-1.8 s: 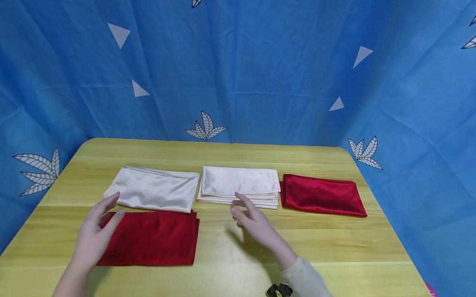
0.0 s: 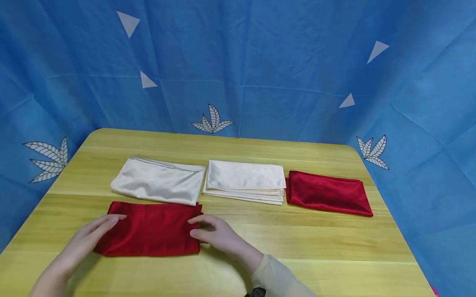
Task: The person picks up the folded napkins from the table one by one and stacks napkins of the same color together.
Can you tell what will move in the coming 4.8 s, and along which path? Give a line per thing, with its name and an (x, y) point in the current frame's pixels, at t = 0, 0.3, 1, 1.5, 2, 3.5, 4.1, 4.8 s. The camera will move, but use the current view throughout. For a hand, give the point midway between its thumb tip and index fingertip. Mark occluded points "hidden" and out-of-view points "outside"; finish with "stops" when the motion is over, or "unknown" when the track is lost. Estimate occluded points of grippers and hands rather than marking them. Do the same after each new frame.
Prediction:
folded red satin napkin: (152, 229) (153, 234) (163, 231) (208, 217) (263, 203) (328, 195) (332, 195) (332, 195)
left hand: (125, 216) (133, 223) (139, 224) (185, 213) (243, 200) (282, 184) (231, 174) (175, 167)
right hand: (191, 227) (186, 230) (200, 227) (241, 214) (291, 196) (354, 186) (291, 179) (244, 181)

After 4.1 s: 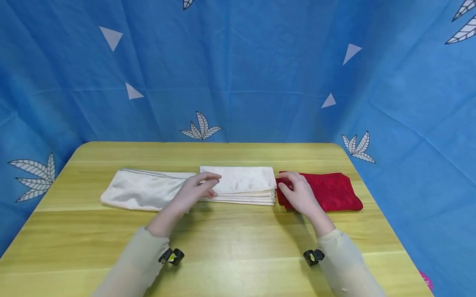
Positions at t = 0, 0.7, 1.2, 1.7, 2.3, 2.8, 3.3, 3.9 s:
folded white satin napkin: (151, 190) (151, 190) (151, 190) (151, 190) (152, 194) (152, 196) (152, 197) (161, 183)
left hand: (221, 178) (165, 175) (121, 176) (110, 182) (120, 190) (127, 194) (130, 198) (135, 182)
right hand: (280, 179) (235, 184) (205, 192) (189, 197) (181, 203) (181, 205) (180, 207) (193, 191)

